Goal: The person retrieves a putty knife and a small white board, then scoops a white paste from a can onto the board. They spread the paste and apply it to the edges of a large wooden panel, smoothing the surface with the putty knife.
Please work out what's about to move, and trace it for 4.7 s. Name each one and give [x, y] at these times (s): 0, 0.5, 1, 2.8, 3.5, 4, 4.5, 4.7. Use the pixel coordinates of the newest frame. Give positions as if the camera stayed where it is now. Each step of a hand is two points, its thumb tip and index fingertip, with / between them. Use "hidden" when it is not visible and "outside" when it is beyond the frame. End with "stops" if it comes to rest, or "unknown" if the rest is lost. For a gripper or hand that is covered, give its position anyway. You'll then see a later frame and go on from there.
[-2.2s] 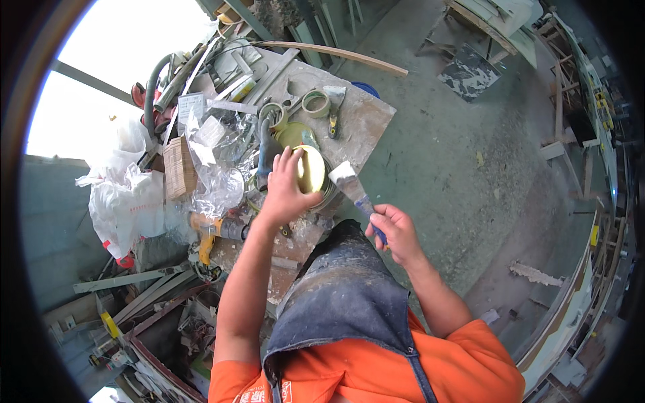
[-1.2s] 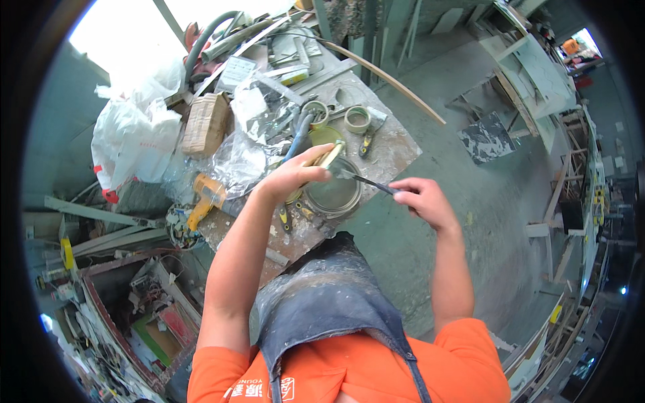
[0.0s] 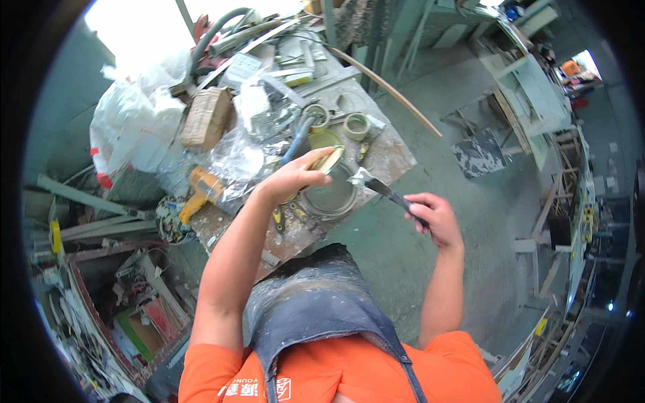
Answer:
blue-handled putty knife: [391, 195] [293, 239] [154, 355] [96, 384] [113, 389] [110, 375] [126, 367] [129, 365]
round gold can lid: [328, 161] [321, 180] [314, 200] stops
left hand: [330, 185]/[333, 152] [296, 244]/[276, 214] [163, 395]/[160, 385] unknown
right hand: [413, 209]/[405, 201] [319, 247]/[309, 240] [158, 353]/[154, 347] [99, 387]/[107, 388] [113, 388]/[122, 392] [117, 380]/[124, 381] [131, 372]/[139, 373] [132, 370]/[140, 370]

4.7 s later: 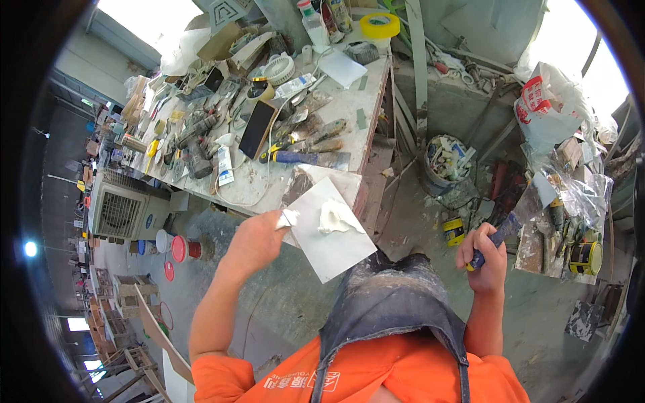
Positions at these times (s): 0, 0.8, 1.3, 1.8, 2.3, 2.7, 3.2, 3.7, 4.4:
blue-handled putty knife: [506, 230] [495, 216] [493, 217] [492, 219] [479, 221] [469, 218] [426, 222] [435, 210] [317, 170]
small white mixing board: [329, 230] [329, 230] [329, 230] [329, 230] [329, 230] [329, 230] [329, 230] [317, 228] [307, 351]
white and blue squeeze tube: [285, 220] [300, 235] [293, 235] [295, 230] [300, 232] [271, 220] [252, 191] stops
left hand: [285, 228]/[282, 218] [301, 239]/[300, 233] [303, 230]/[297, 240] [303, 222]/[299, 238] [308, 231]/[304, 236] [279, 227]/[275, 222] [273, 253]/[263, 241] [303, 262]/[312, 247] [308, 380]/[307, 357]
right hand: [481, 234]/[480, 244] [466, 229]/[467, 238] unknown

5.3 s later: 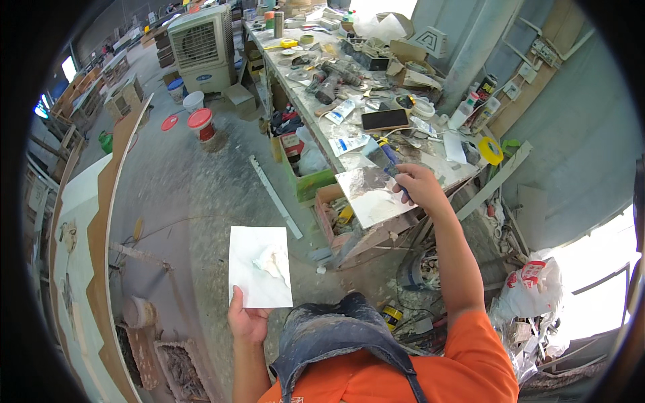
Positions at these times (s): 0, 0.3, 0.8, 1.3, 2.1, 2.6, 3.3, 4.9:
blue-handled putty knife: [389, 169] [394, 168] [392, 166] [309, 284] [217, 261] [222, 295] [188, 306] [150, 261]
small white mixing board: [260, 267] [264, 274] [263, 279] [233, 250] [200, 266] [152, 262] [183, 292] [126, 284]
left hand: [232, 286]/[249, 274] [238, 292]/[253, 280] [237, 297]/[251, 285] [223, 284]/[228, 265] [190, 290]/[196, 278] [152, 292]/[156, 275] [168, 295]/[181, 289] [134, 295]/[138, 282]
right hand: [400, 178]/[396, 170] [400, 177]/[397, 172] [399, 173]/[395, 167] [324, 286]/[313, 280] [247, 283]/[234, 269] [228, 295]/[222, 287] [200, 292]/[197, 289] [170, 272]/[162, 261]

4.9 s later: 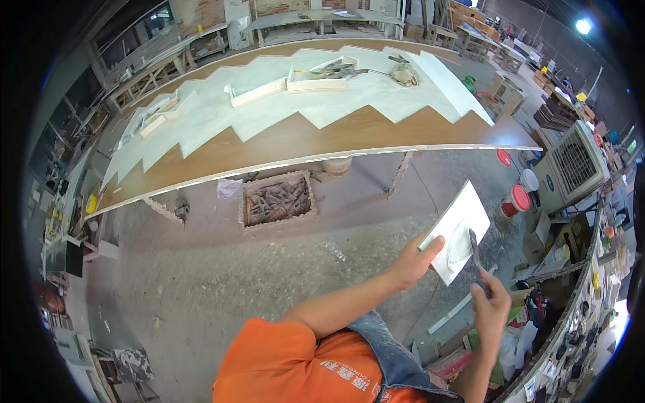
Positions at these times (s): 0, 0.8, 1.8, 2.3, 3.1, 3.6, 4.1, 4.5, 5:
blue-handled putty knife: [478, 262] [459, 256] [449, 158] [433, 115] [443, 115] [394, 96] [387, 112] [399, 121] [403, 114]
small white mixing board: [456, 232] [428, 249] [419, 149] [404, 112] [408, 116] [364, 114] [354, 103] [356, 108] [358, 103]
left hand: [442, 239]/[447, 236] [422, 242]/[418, 239] [401, 156]/[400, 156] [384, 113]/[385, 113] [388, 111]/[389, 113] [340, 113]/[347, 115] [339, 114]/[336, 112] [347, 116]/[342, 114] [342, 108]/[340, 106]
right hand: [475, 294]/[480, 278] [476, 261]/[467, 251] [462, 179]/[457, 167] [440, 135]/[435, 126] [453, 113]/[442, 115] [416, 102]/[406, 98] [403, 120]/[398, 115] [418, 129]/[409, 123] [420, 119]/[411, 113]

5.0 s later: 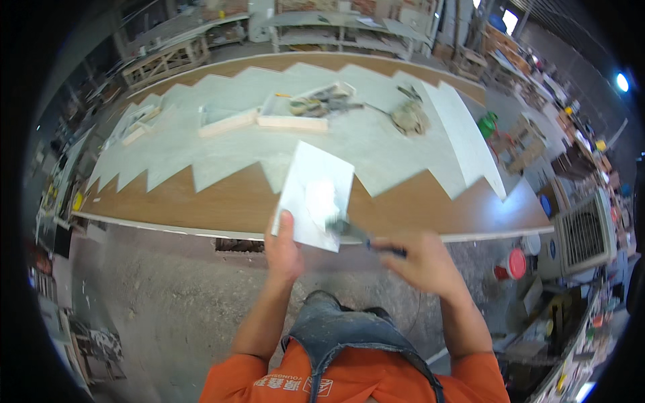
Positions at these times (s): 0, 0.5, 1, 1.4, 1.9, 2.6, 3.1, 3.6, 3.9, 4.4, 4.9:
blue-handled putty knife: [365, 238] [388, 212] [380, 252] [391, 237] [413, 245] [384, 239] [384, 247] [382, 212] [387, 210] [391, 203] [424, 223]
small white mixing board: [314, 196] [341, 195] [328, 194] [348, 192] [348, 196] [359, 235] [321, 184] [345, 197] [359, 193] [359, 178] [369, 213]
left hand: [283, 209]/[291, 193] [298, 202]/[313, 189] [288, 199]/[306, 191] [301, 195]/[328, 186] [307, 197]/[325, 189] [349, 229]/[352, 222] [288, 199]/[298, 189] [312, 208]/[319, 198] [326, 202]/[333, 191] [323, 185]/[331, 175] [335, 206]/[347, 198]
right hand: [388, 253]/[379, 237] [397, 219]/[391, 208] [391, 278]/[388, 260] [402, 253]/[390, 249] [426, 257]/[415, 245] [402, 239]/[398, 232] [398, 255]/[390, 248] [400, 242]/[394, 228] [402, 243]/[397, 230] [407, 231]/[408, 213] [438, 228]/[429, 221]

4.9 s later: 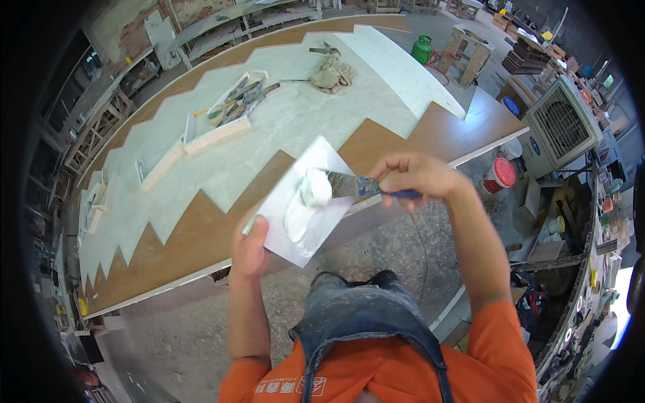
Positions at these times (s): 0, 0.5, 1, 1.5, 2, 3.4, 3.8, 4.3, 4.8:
blue-handled putty knife: [367, 186] [302, 191] [322, 219] [329, 230] [348, 209] [352, 206] [320, 240] [280, 263] [293, 256]
small white mixing board: [302, 201] [279, 193] [273, 188] [286, 180] [291, 179] [272, 210] [249, 214] [279, 238] [216, 204]
left hand: [261, 214]/[276, 196] [237, 204]/[256, 192] [243, 212]/[253, 197] [250, 201]/[262, 186] [250, 209]/[259, 188] [225, 229]/[248, 208] [227, 259]/[231, 234] [258, 229]/[272, 228] [197, 242]/[208, 219]
right hand: [383, 186]/[373, 180] [336, 200]/[325, 191] [346, 232]/[335, 216] [357, 234]/[345, 220] [363, 211]/[349, 205] [368, 212]/[352, 201] [337, 253]/[328, 245] [310, 249]/[307, 245] [307, 261]/[299, 253]

